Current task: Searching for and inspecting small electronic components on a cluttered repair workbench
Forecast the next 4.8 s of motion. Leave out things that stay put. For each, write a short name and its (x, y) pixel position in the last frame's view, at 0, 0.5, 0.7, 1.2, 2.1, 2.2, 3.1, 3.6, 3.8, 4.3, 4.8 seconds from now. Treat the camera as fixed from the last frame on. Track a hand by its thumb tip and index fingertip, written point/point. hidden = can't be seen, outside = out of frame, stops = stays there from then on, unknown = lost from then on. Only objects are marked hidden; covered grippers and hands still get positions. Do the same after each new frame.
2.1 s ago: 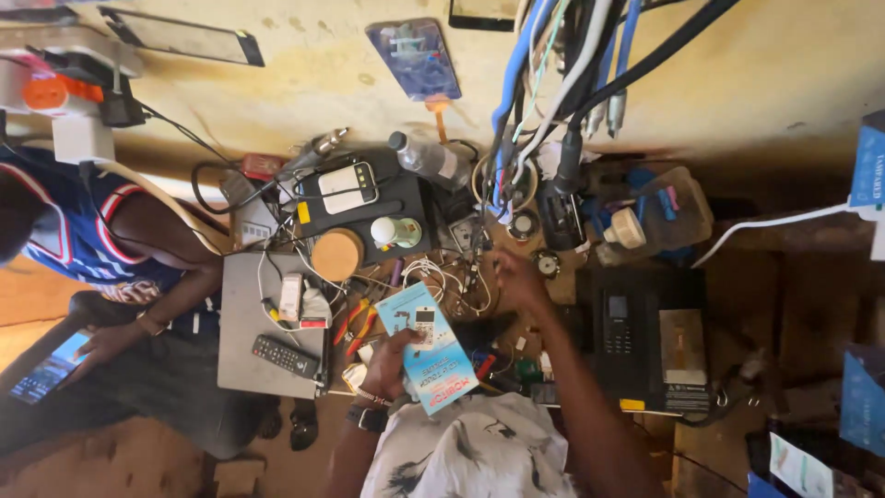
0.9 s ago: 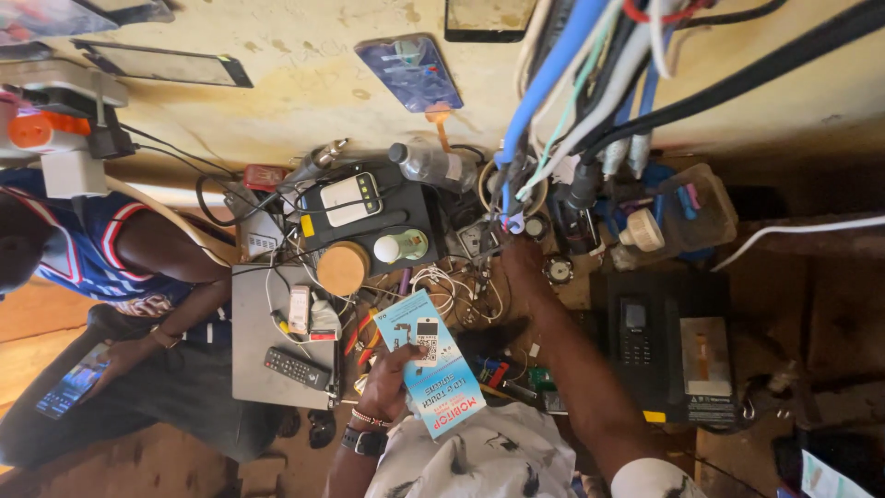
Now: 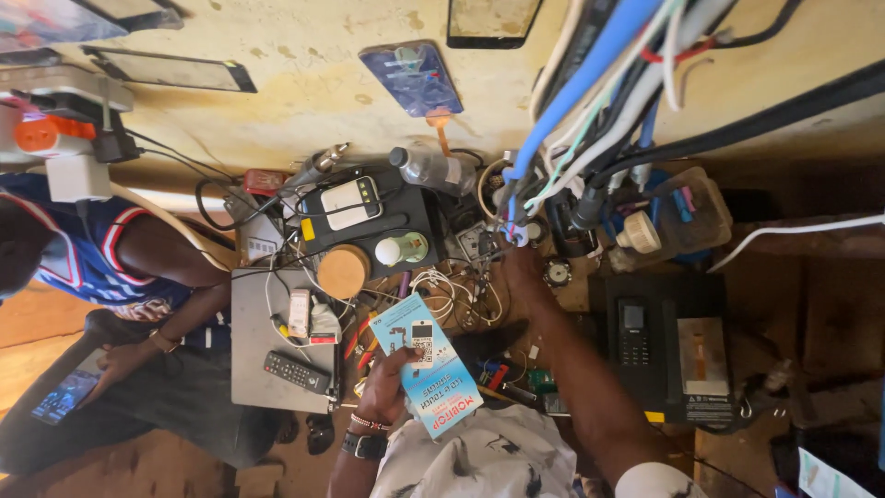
light blue Mobitop package: (425, 364) (414, 367) (408, 363) (396, 375) (436, 362) (447, 357) (419, 385) (408, 392) (411, 388) (405, 387) (412, 385)
left hand: (417, 353)/(419, 351) (406, 356)/(409, 353) (401, 355)/(400, 354) (391, 364)/(388, 362) (433, 352)/(431, 346) (440, 355)/(441, 348) (416, 374)/(419, 360) (402, 382)/(401, 371) (406, 378)/(405, 369) (399, 377)/(399, 372) (407, 377)/(406, 372)
right hand: (504, 251)/(497, 238) (508, 249)/(490, 221) (505, 252)/(492, 228) (513, 232)/(508, 234) (488, 326)/(483, 327) (474, 353)/(470, 353) (497, 286)/(497, 286) (501, 251)/(503, 246) (499, 256)/(496, 250) (448, 276)/(453, 267) (455, 264)/(460, 263)

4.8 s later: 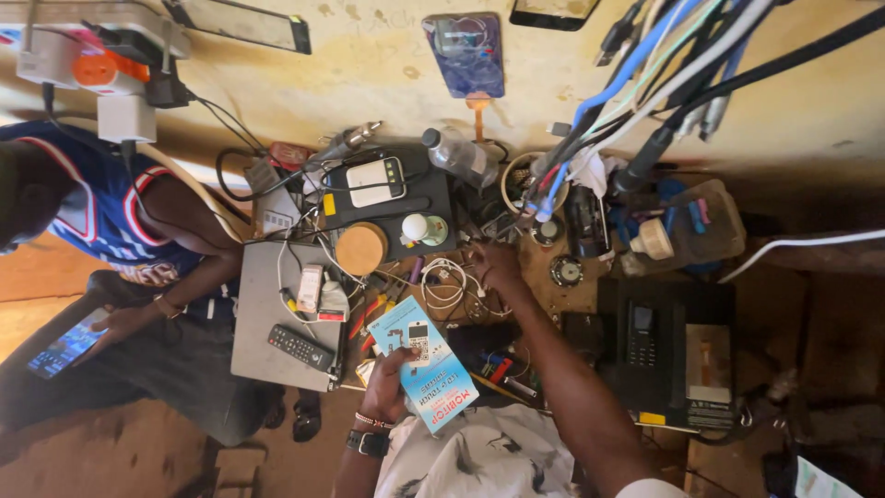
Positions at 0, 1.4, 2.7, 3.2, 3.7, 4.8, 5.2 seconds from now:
light blue Mobitop package: (423, 362) (431, 357) (430, 361) (419, 366) (410, 372) (413, 364) (404, 372)
bubble wrap pouch: hidden (475, 244) (617, 221) (624, 218) stops
left hand: (419, 353)/(418, 349) (426, 345)/(422, 349) (424, 349)/(422, 347) (415, 356)/(413, 352) (403, 364)/(403, 364) (408, 358)/(409, 357) (400, 366)/(399, 356)
right hand: (469, 254)/(473, 254) (481, 249)/(483, 249) (630, 248)/(633, 235) (495, 250)/(509, 246) (484, 236)/(500, 232) (479, 277)/(479, 264) (459, 267)/(470, 254)

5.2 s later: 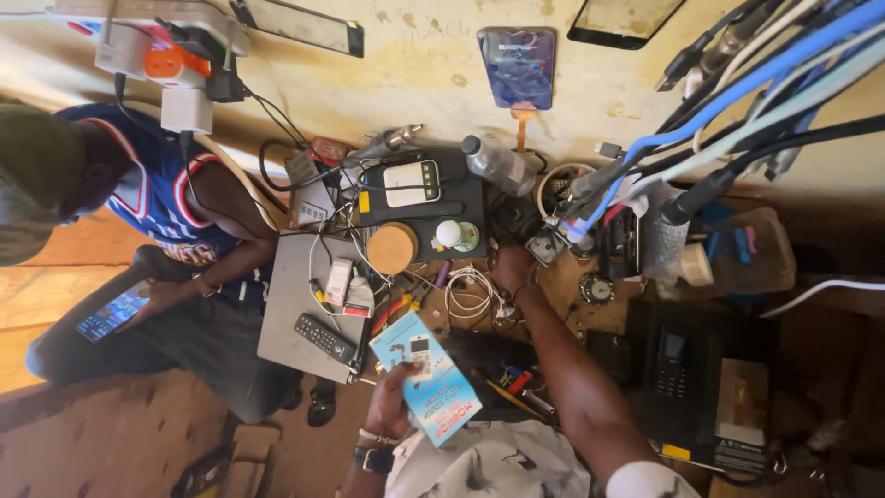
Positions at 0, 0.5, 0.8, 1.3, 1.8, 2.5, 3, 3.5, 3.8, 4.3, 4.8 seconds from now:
light blue Mobitop package: (425, 376) (415, 383) (426, 382) (427, 376) (420, 393) (446, 382) (480, 362) (459, 371) (443, 379) (420, 408) (437, 400)
thin whitish cable with white plug: hidden hidden (515, 265) hidden hidden hidden (541, 312) (541, 312) (541, 312) (540, 300) (537, 309)
left hand: (421, 370)/(421, 360) (411, 374)/(409, 364) (421, 369)/(420, 366) (421, 367)/(420, 364) (417, 381)/(414, 368) (444, 370)/(446, 360) (485, 349)/(486, 354) (463, 358)/(469, 363) (446, 366)/(452, 370) (422, 388)/(428, 394) (437, 383)/(442, 378)
right hand: (487, 275)/(498, 263) (499, 261)/(501, 260) (515, 271)/(519, 257) (516, 291)/(509, 267) (500, 281)/(493, 245) (530, 295)/(532, 297) (504, 349)/(499, 345) (481, 380)/(478, 372) (485, 364)/(477, 357) (529, 317)/(528, 307) (522, 329)/(523, 329)

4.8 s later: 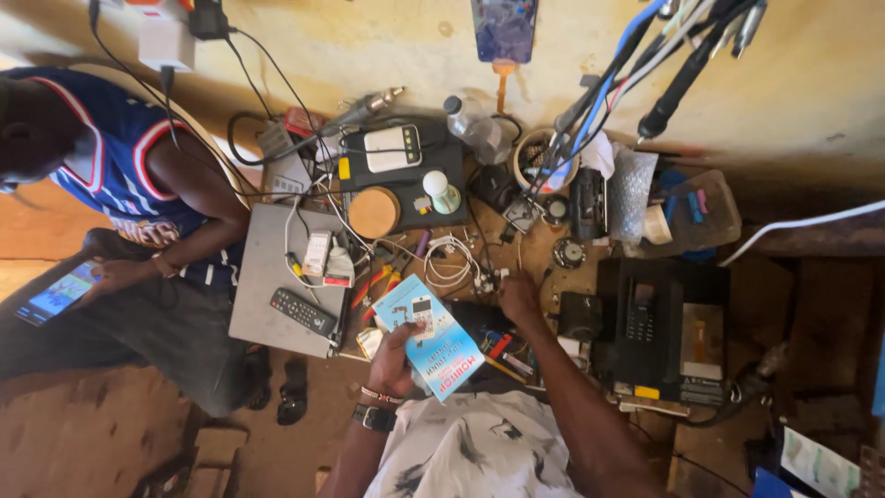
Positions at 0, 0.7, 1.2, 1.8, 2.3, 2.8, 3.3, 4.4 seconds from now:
light blue Mobitop package: (429, 336) (415, 334) (408, 340) (416, 329) (415, 325) (417, 321) (406, 322) (414, 315)
thin whitish cable with white plug: (514, 271) (513, 263) (522, 252) (512, 242) (515, 235) (521, 268) (513, 259) (513, 259)
left hand: (429, 319)/(433, 317) (416, 318)/(419, 316) (410, 319)/(413, 319) (417, 313)/(419, 313) (413, 313)/(416, 316) (416, 303)/(419, 304) (406, 307)/(410, 311) (413, 297)/(416, 302)
right hand: (501, 291)/(501, 292) (503, 277)/(507, 262) (531, 226)/(535, 221) (502, 258)/(502, 251) (498, 256)/(503, 254) (518, 268)/(523, 256) (473, 295)/(463, 281) (474, 285)/(476, 281)

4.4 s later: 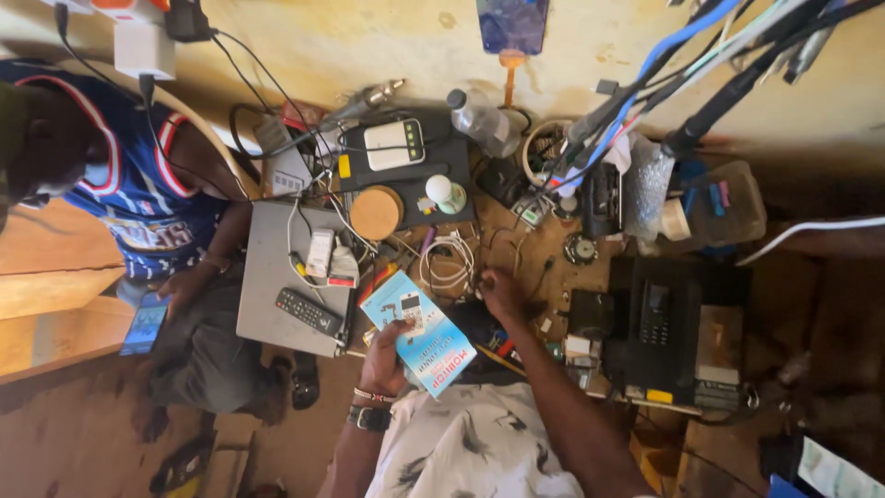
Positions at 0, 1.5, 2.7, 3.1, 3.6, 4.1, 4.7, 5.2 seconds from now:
light blue Mobitop package: (419, 332) (420, 351) (387, 357) (385, 353) (387, 356) (378, 359) (385, 358) (407, 348)
flat black phone part: hidden (527, 292) (542, 275) (484, 285) (462, 295) (474, 298) hidden hidden
left hand: (418, 314)/(421, 318) (421, 335)/(419, 329) (383, 336)/(391, 341) (381, 333)/(390, 339) (383, 335)/(386, 339) (373, 336)/(379, 346) (387, 335)/(391, 337) (409, 326)/(410, 336)
right hand: (482, 284)/(484, 279) (521, 266)/(523, 269) (571, 261)/(556, 263) (488, 253)/(482, 256) (464, 299)/(468, 287) (487, 300)/(494, 288) (461, 311)/(460, 306) (521, 288)/(524, 285)

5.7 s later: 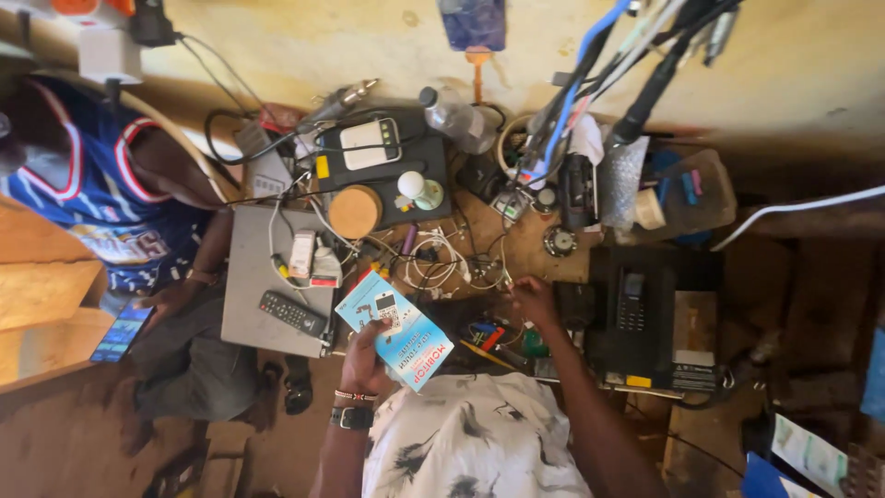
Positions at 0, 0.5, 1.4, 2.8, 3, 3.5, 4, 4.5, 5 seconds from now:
light blue Mobitop package: (394, 329) (404, 312) (409, 302) (403, 341) (409, 341) (402, 341) (393, 341) (392, 342) (406, 327)
left hand: (396, 310)/(397, 318) (404, 296)/(404, 297) (406, 291)/(407, 292) (406, 326)/(407, 330) (412, 322)/(412, 326) (402, 320)/(402, 330) (390, 325)/(392, 332) (390, 327)/(392, 330) (408, 312)/(411, 316)
right hand: (511, 290)/(514, 284) (523, 243)/(524, 244) (541, 245)/(531, 249) (565, 278)/(562, 274) (547, 289)/(543, 289) (524, 308)/(530, 305) (526, 237)/(525, 235) (543, 279)/(549, 277) (545, 342)/(544, 334)

